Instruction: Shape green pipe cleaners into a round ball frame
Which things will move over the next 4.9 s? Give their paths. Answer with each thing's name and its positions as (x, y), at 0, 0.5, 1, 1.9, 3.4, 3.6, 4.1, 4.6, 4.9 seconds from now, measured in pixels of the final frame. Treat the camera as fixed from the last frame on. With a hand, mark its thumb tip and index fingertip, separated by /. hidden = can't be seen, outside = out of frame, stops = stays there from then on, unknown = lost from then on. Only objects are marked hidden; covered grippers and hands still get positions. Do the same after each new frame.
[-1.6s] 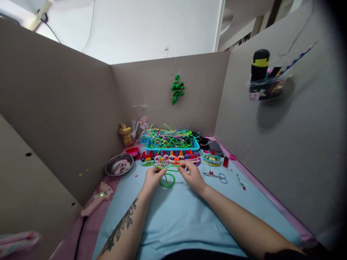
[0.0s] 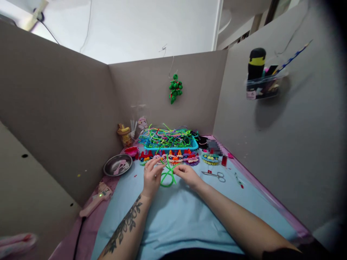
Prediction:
green pipe cleaner frame: (168, 175) (168, 176) (167, 176) (164, 176) (170, 173) (173, 173) (174, 174) (175, 173) (171, 174)
left hand: (162, 169)/(164, 166) (170, 173)/(166, 169) (168, 174)/(167, 171) (161, 171)/(161, 169) (172, 174)/(171, 173) (173, 176)/(174, 176) (171, 177)/(173, 177) (173, 181)/(175, 176) (167, 174)/(165, 160)
right hand: (174, 170)/(174, 174) (172, 173)/(172, 177) (172, 178)/(170, 179) (173, 183)/(173, 183) (174, 168)/(174, 168) (175, 167)/(174, 168) (175, 168)/(179, 170) (178, 165)/(179, 167) (172, 172)/(176, 176)

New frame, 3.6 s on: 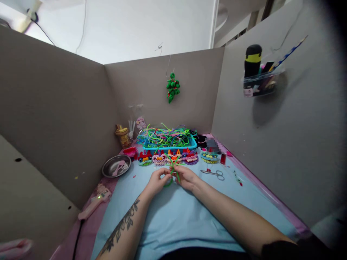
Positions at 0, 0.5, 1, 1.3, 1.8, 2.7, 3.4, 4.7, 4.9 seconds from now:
green pipe cleaner frame: (172, 173) (172, 174) (174, 172) (169, 174) (168, 175) stops
left hand: (172, 176)/(173, 176) (170, 177)/(172, 177) (172, 181)/(174, 176) (166, 174)/(164, 160) (167, 173)/(165, 164) (167, 176)/(164, 168) (164, 176)/(164, 168) (165, 170)/(161, 166) (169, 173)/(164, 166)
right hand: (173, 166)/(172, 168) (174, 168)/(178, 170) (176, 165)/(178, 167) (170, 172)/(175, 176) (170, 174)/(173, 177) (171, 179)/(173, 180) (176, 177)/(174, 177) (170, 174)/(170, 173) (170, 174)/(170, 175)

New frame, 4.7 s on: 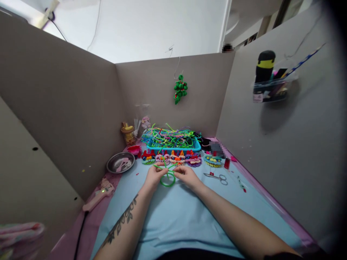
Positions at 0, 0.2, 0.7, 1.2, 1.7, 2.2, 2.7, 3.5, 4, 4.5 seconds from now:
right hand: (174, 174)/(173, 172) (173, 174)/(173, 175) (172, 177)/(174, 178) (171, 177)/(173, 178) (173, 176)/(175, 178) (174, 182)/(173, 179) (174, 172)/(175, 172) (174, 176)/(174, 169) (172, 177)/(172, 181) (175, 172)/(174, 168)

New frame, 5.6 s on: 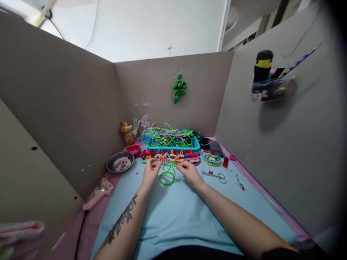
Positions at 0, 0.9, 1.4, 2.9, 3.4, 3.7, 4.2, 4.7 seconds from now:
left hand: (162, 163)/(158, 160) (169, 172)/(171, 174) (165, 166)/(165, 163) (165, 166)/(161, 161) (164, 165)/(160, 160) (166, 168)/(163, 157) (166, 167)/(163, 157) (170, 167)/(162, 158)
right hand: (178, 166)/(179, 170) (174, 171)/(180, 174) (179, 166)/(181, 168) (174, 173)/(175, 174) (175, 171)/(172, 167) (175, 170)/(173, 167) (179, 165)/(177, 167) (173, 171)/(173, 173)

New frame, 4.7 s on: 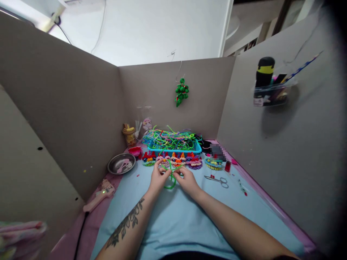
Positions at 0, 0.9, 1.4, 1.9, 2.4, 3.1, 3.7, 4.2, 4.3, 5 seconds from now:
right hand: (175, 174)/(174, 176) (175, 176)/(176, 178) (175, 178)/(176, 178) (182, 166)/(180, 159) (178, 170)/(179, 174) (174, 175)/(174, 176) (177, 175)/(178, 175) (178, 175)/(179, 176) (180, 172)/(179, 172) (177, 175)/(174, 170)

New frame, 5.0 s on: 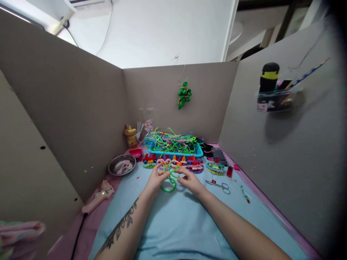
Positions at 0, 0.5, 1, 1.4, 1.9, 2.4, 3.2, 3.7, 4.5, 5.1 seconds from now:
left hand: (170, 172)/(164, 164) (173, 177)/(168, 164) (171, 175)/(168, 164) (168, 173)/(164, 161) (167, 170)/(165, 167) (172, 177)/(171, 171) (166, 170)/(167, 165) (169, 174)/(169, 170) (175, 177)/(174, 180) (172, 176)/(173, 175)
right hand: (177, 179)/(175, 174) (180, 172)/(183, 176) (181, 172)/(182, 173) (181, 171)/(182, 174) (175, 180)/(177, 181) (184, 169)/(186, 169) (180, 177)/(182, 179) (177, 187)/(177, 187) (180, 173)/(184, 178) (179, 177)/(182, 180)

